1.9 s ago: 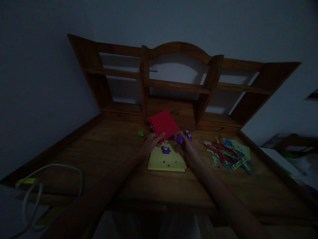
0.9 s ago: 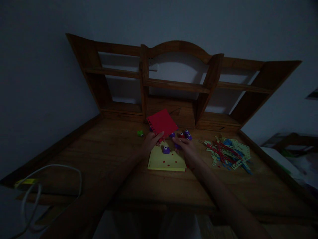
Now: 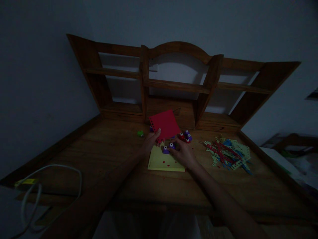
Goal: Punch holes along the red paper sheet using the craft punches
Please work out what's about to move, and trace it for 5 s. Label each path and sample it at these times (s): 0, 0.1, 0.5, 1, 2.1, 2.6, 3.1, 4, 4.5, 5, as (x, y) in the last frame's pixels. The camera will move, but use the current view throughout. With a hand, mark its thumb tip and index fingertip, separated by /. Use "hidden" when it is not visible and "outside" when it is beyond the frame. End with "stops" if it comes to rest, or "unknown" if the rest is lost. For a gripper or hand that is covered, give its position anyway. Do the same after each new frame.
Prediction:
purple craft punch: (165, 149) (165, 149) (165, 149) (166, 149) (172, 138) stops
left hand: (159, 129)/(160, 142) (160, 130)/(160, 142) (162, 131)/(160, 142) (165, 133)/(162, 140) (166, 135)/(165, 140) (167, 136)/(164, 140) (166, 135)/(163, 140) (169, 139)/(164, 143) stops
right hand: (169, 149)/(170, 144) (170, 148)/(170, 143) (169, 149)/(167, 144) (167, 152)/(166, 147) (173, 143)/(175, 136) (174, 141)/(175, 137) stops

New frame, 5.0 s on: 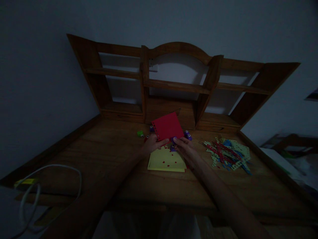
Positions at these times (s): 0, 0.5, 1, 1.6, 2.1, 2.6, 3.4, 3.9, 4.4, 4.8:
red paper sheet: (168, 127) (168, 127) (168, 129) (167, 129) (163, 126) (161, 125) (161, 125) (160, 125) (161, 125) (159, 122)
purple craft punch: (173, 140) (173, 141) (173, 143) (172, 142) (172, 140) (177, 139) (180, 141) (172, 145) (172, 143) (168, 148)
left hand: (169, 141)/(166, 141) (169, 142)/(167, 140) (170, 142)/(169, 140) (169, 140)/(168, 134) (166, 136)/(164, 130) (165, 134)/(162, 128) (165, 134)/(163, 129) (164, 134)/(163, 129) (165, 134)/(163, 129) (161, 131)/(162, 138)
right hand: (175, 140)/(174, 139) (174, 140)/(175, 142) (174, 141)/(180, 148) (173, 141)/(176, 145) (173, 140)/(173, 142) (180, 134)/(175, 139) (181, 134)/(176, 142) (172, 142)/(172, 145) (170, 145)/(169, 146) (164, 154)/(167, 147)

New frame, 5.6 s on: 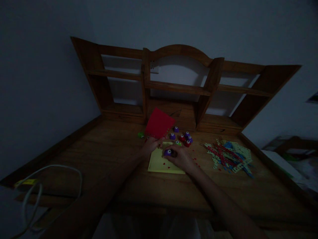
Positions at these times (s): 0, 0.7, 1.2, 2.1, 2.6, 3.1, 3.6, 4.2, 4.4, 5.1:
red paper sheet: (160, 123) (163, 128) (169, 128) (180, 129) (180, 129) (181, 129) (181, 130) (179, 131) (178, 131) (181, 124)
green craft punch: (141, 135) (141, 135) (141, 135) (141, 135) (141, 135) (140, 131) (139, 128) (138, 125) (156, 122) (169, 138)
right hand: (166, 157)/(165, 151) (169, 155)/(165, 148) (171, 152)/(167, 147) (185, 136)/(184, 143) (187, 135)/(186, 139) (189, 135)/(187, 137) (188, 137)/(190, 136) (188, 136)/(187, 137) (187, 136)/(187, 135) (189, 135)/(190, 133)

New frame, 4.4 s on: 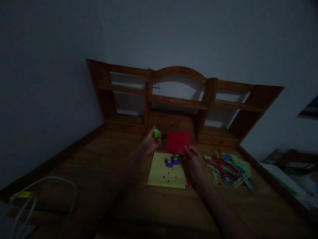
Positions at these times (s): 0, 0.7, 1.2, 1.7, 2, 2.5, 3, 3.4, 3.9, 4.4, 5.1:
red paper sheet: (177, 143) (181, 136) (177, 141) (184, 142) (182, 142) (181, 142) (179, 143) stops
green craft punch: (157, 133) (169, 150) (166, 150) (165, 152) stops
left hand: (156, 127)/(158, 133) (168, 148)/(170, 149) (168, 150)/(169, 150) (165, 149)/(167, 149) (166, 150)/(168, 149) (169, 155)/(170, 149) (170, 156)/(171, 151) (170, 158)/(172, 153) stops
right hand: (186, 148)/(186, 147) (188, 147)/(189, 145) (178, 152)/(178, 150) (182, 151)/(182, 156) (181, 150)/(181, 160) (181, 150)/(180, 157) (179, 151)/(178, 157) stops

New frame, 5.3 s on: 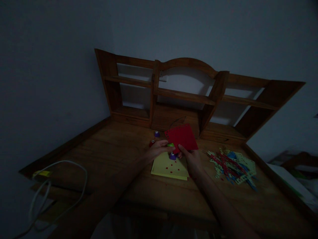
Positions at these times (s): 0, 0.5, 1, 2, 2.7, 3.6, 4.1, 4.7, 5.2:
left hand: (175, 149)/(175, 147) (174, 149)/(175, 147) (174, 148)/(175, 147) (174, 146)/(173, 145) (171, 142)/(171, 140) (174, 148)/(175, 143) stops

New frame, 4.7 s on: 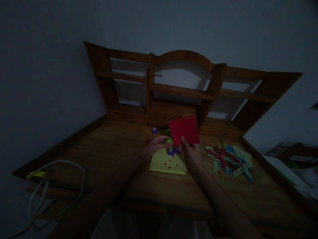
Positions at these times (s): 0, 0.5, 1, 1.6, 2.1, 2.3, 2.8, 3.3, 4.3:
red paper sheet: (184, 131) (184, 131) (183, 131) (179, 133) (178, 133) (178, 134) (178, 133) (183, 131) (183, 131)
green craft punch: (169, 141) (170, 141) (169, 142) (169, 142) (169, 142) (168, 142) (167, 142) (165, 139) (159, 138)
left hand: (172, 145)/(172, 140) (172, 145)/(173, 140) (172, 145)/(173, 141) (173, 144)/(175, 143) (172, 145)/(173, 142) (172, 145)/(173, 141) (172, 143)/(171, 141) (170, 138)/(171, 137) (159, 132)/(162, 140)
right hand: (183, 138)/(181, 147) (184, 138)/(181, 147) (183, 138)/(180, 147) (179, 140)/(177, 147) (179, 141)/(177, 148) (178, 141)/(176, 148) (177, 142)/(176, 148) (181, 139)/(179, 147) (182, 139)/(180, 147)

